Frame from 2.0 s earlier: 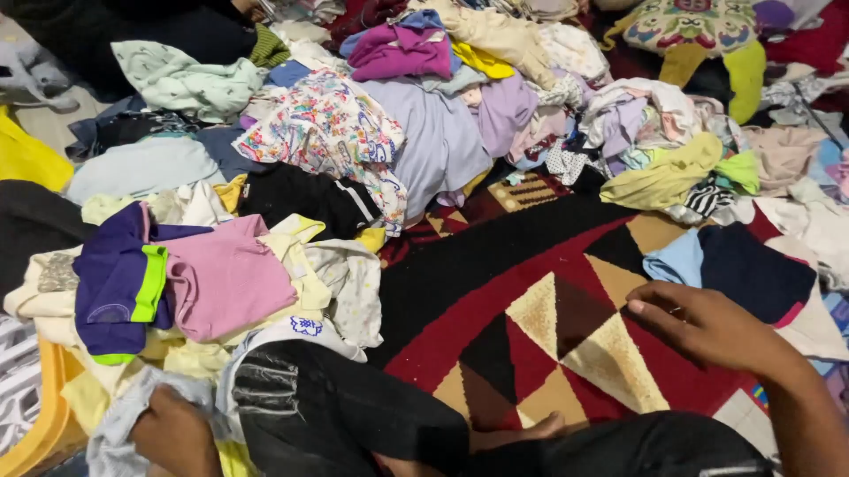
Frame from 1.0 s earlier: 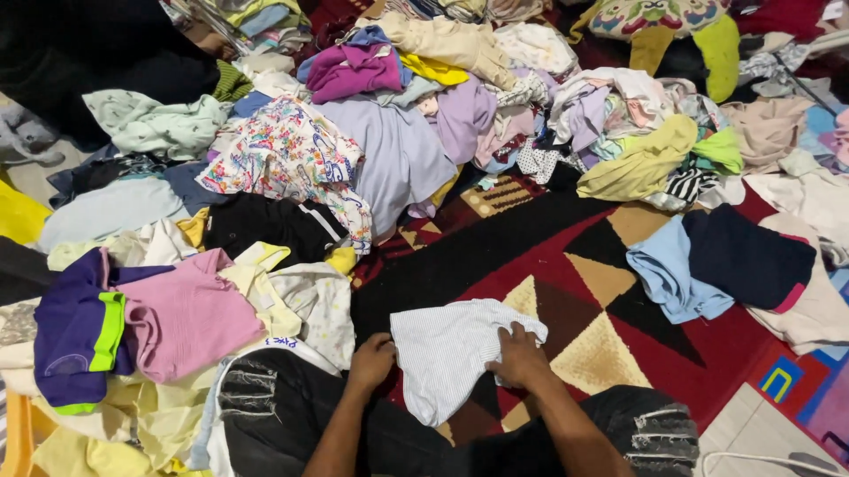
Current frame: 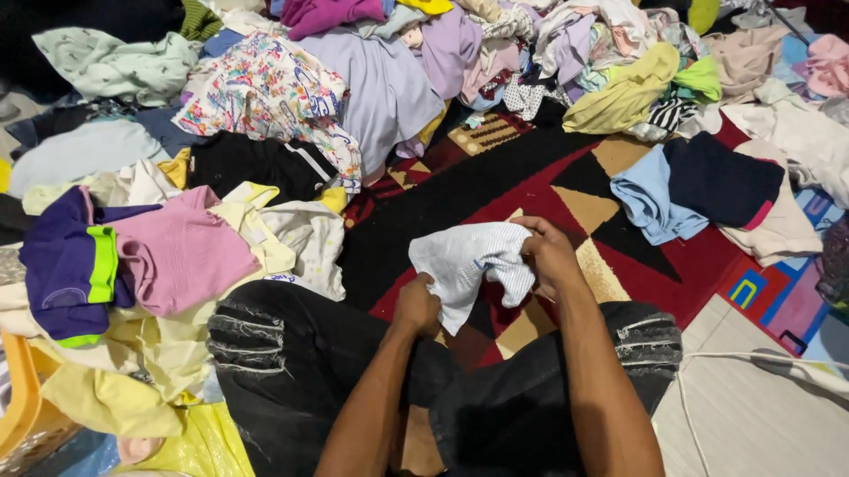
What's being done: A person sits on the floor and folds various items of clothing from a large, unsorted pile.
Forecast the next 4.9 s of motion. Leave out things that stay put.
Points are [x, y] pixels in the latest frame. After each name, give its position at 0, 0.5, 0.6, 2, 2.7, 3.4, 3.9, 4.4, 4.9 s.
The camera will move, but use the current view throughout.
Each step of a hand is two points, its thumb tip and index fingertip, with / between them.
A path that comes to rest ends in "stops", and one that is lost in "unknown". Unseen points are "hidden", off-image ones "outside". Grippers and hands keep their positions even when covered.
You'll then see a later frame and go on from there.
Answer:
white pinstriped baby shirt: [467, 262] [485, 260] [485, 267] [452, 280] [467, 275] [463, 256] [474, 259] [466, 174] [465, 256]
left hand: [436, 300]/[431, 286] [450, 284]/[441, 274] [443, 273]/[438, 269] [438, 269]/[450, 259] [461, 294]/[466, 281] [433, 259]/[443, 248] [450, 298]/[447, 279] [382, 172]/[388, 159] [393, 287]/[402, 287]
right hand: [522, 251]/[513, 219] [524, 223]/[526, 214] [509, 231]/[514, 224] [479, 237]/[473, 263] [494, 240]/[491, 252] [501, 241]/[521, 217] [498, 252]/[483, 237] [555, 154]/[551, 136] [524, 310]/[517, 303]

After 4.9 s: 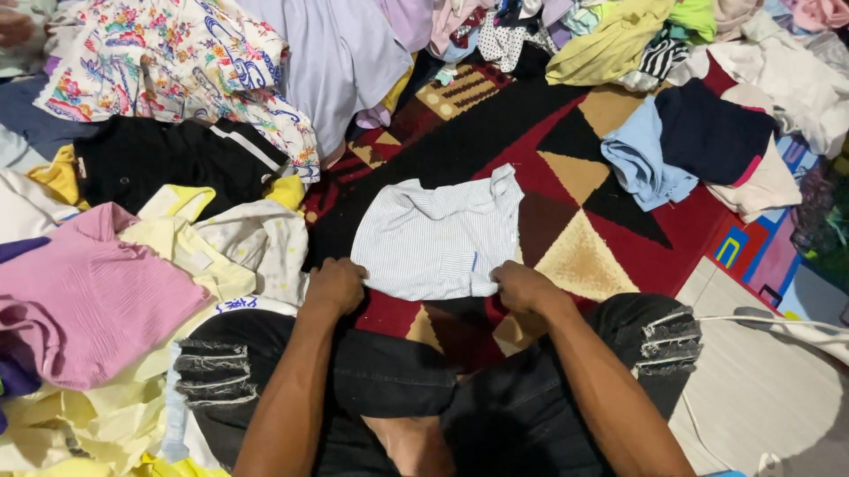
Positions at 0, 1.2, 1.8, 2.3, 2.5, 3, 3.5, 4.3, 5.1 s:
white pinstriped baby shirt: [435, 238] [437, 224] [436, 225] [428, 233] [429, 232] [427, 232] [425, 232] [424, 225] [421, 225]
left hand: [355, 285]/[365, 281] [337, 220]/[336, 216] [332, 168]/[335, 157] [360, 257]/[356, 257] [373, 304]/[374, 292] [367, 308]/[370, 295] [332, 193]/[325, 190] [357, 196]/[353, 184] [366, 299]/[369, 286]
right hand: [505, 294]/[496, 284] [522, 229]/[523, 225] [543, 168]/[544, 155] [518, 272]/[530, 279] [516, 277]/[528, 272] [518, 272]/[518, 266] [516, 267]/[521, 254] [514, 264]/[527, 250] [517, 262]/[505, 250]

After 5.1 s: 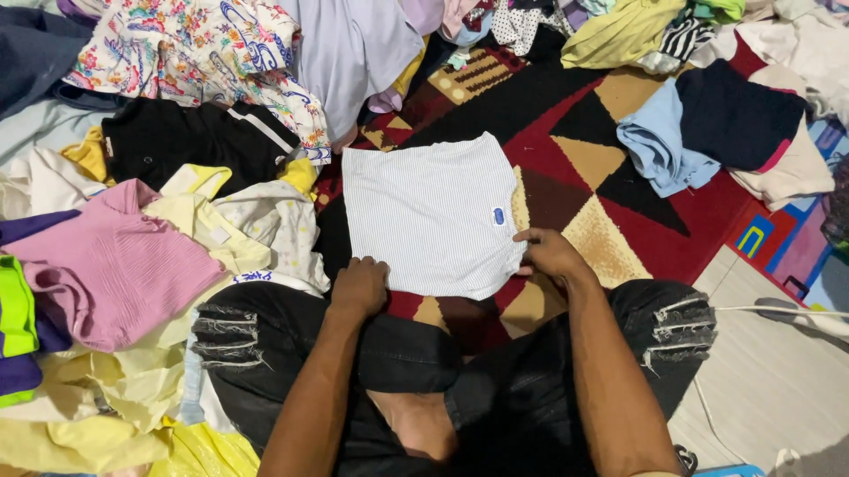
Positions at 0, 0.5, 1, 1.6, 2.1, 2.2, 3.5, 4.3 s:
left hand: [378, 288]/[381, 277] [378, 284]/[381, 279] [374, 272]/[372, 269] [372, 263]/[368, 266] [371, 271]/[367, 269] [370, 270]/[367, 268] [364, 266]/[361, 265] [353, 262]/[351, 258]
right hand: [527, 253]/[516, 241] [512, 247]/[518, 243] [517, 245]/[527, 251] [531, 246]/[535, 247] [512, 244]/[521, 245] [511, 243]/[520, 248] [519, 226]/[517, 225] [497, 245]/[502, 260]

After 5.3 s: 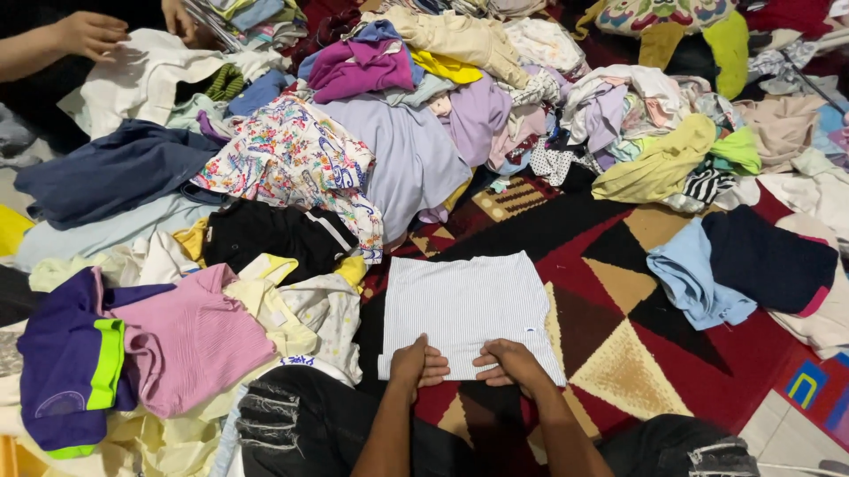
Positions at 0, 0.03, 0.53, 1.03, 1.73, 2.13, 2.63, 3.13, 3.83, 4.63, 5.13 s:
left hand: [422, 336]/[438, 354] [418, 336]/[435, 353] [377, 343]/[392, 350] [418, 340]/[434, 348] [423, 343]/[441, 351] [422, 342]/[439, 350] [421, 342]/[439, 350] [423, 341]/[438, 349] [422, 337]/[439, 345] [374, 310]/[390, 310] [365, 297]/[377, 292]
right hand: [488, 346]/[480, 356] [490, 346]/[482, 357] [521, 346]/[509, 357] [499, 340]/[486, 356] [555, 330]/[533, 354] [573, 334]/[556, 342] [555, 331]/[539, 344] [518, 322]/[503, 326] [555, 322]/[538, 322] [528, 322]/[515, 317] [559, 323]/[550, 318]

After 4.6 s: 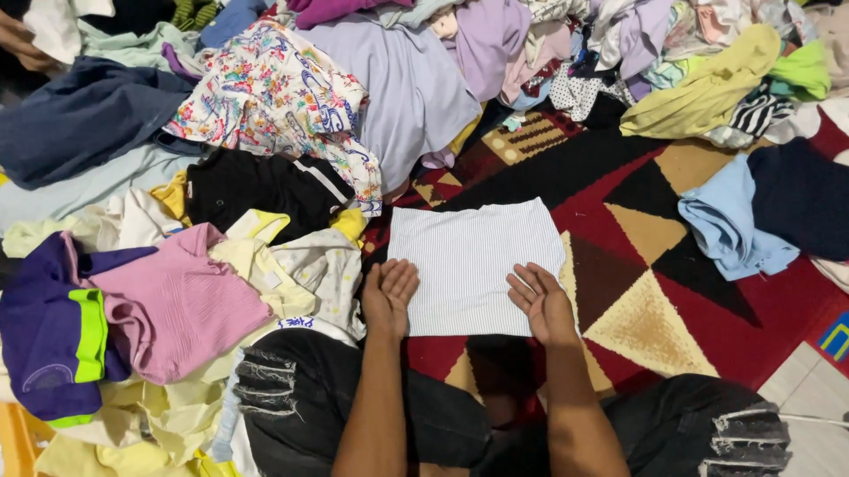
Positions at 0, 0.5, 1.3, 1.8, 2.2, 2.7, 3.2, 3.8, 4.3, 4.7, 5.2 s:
white pinstriped baby shirt: [474, 269] [475, 269] [481, 263] [478, 258] [474, 267] [459, 258] [464, 253] [543, 305] [508, 322] [500, 309] [495, 301]
left hand: [376, 262]/[393, 260] [366, 247]/[379, 241] [454, 254]/[468, 250] [441, 237]/[462, 237] [354, 234]/[373, 226] [379, 283]/[396, 297] [404, 296]/[412, 293] [399, 251]/[413, 214] [428, 255]/[433, 247] [419, 251]/[421, 245] [418, 242]/[419, 237]
right hand: [543, 270]/[530, 264] [576, 270]/[567, 265] [527, 261]/[511, 271] [505, 244]/[485, 243] [599, 241]/[584, 234] [544, 306]/[538, 318] [551, 295]/[544, 294] [689, 324]/[671, 316] [637, 332]/[633, 326] [575, 244]/[574, 239] [565, 232]/[569, 226]

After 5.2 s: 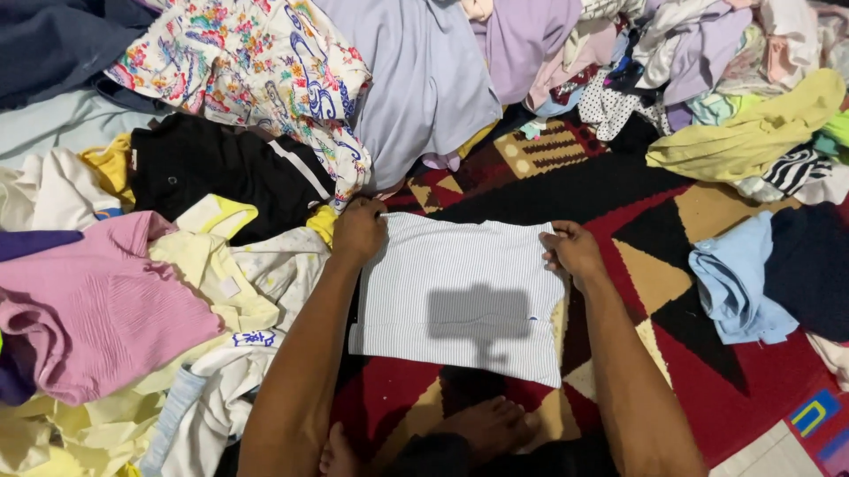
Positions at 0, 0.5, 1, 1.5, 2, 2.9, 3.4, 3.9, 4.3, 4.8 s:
left hand: [384, 219]/[387, 212] [372, 237]/[368, 231] [367, 267]/[365, 261] [372, 261]/[372, 244] [460, 271]/[459, 242] [423, 262]/[413, 230] [371, 249]/[377, 228] [363, 236]/[355, 232] [427, 274]/[425, 246] [391, 266]/[388, 235]
right hand: [547, 239]/[553, 231] [568, 274]/[564, 256] [547, 307]/[540, 293] [546, 276]/[551, 264] [495, 281]/[505, 251] [493, 279]/[514, 250] [495, 278]/[514, 249] stops

